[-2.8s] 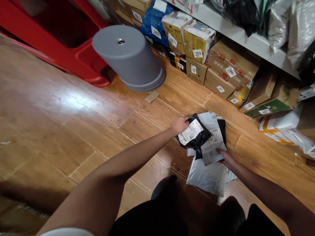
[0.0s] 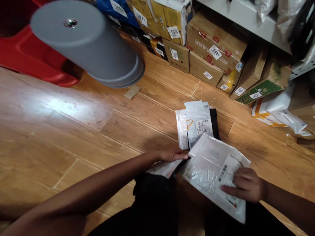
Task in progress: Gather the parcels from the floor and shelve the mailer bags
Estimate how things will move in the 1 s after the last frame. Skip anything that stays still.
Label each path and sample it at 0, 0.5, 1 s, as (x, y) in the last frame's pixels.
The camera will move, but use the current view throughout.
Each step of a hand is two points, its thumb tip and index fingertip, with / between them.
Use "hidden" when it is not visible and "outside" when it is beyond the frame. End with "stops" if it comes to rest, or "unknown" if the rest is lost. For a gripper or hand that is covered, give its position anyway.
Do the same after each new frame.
small black mailer bag: (157, 178) (156, 171) (172, 135)
silvery white padded mailer: (217, 174) (195, 160) (204, 130)
left hand: (191, 158)/(187, 157) (188, 155)/(188, 154) (183, 116)/(180, 116)
right hand: (229, 187)/(219, 191) (213, 171)/(212, 140) (209, 124)/(212, 129)

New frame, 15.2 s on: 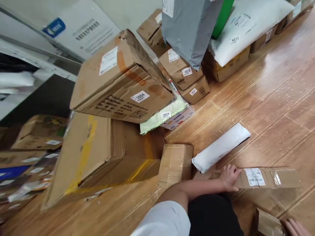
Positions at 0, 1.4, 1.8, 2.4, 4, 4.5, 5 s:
long narrow cardboard box: (258, 178) (252, 180) (260, 178) (252, 177) hidden hidden hidden
small slim cardboard box: (269, 224) (269, 224) (269, 224) (277, 211) outside outside outside

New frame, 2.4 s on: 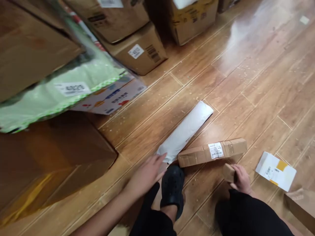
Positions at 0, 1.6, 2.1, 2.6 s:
small slim cardboard box: (229, 173) (254, 169) (257, 177) (257, 177)
small taped cardboard box: (303, 206) (303, 206) (303, 200) (288, 196)
right hand: (231, 178)/(230, 166) (252, 169)/(271, 168) (291, 208)/(311, 207) (263, 189)/(279, 185)

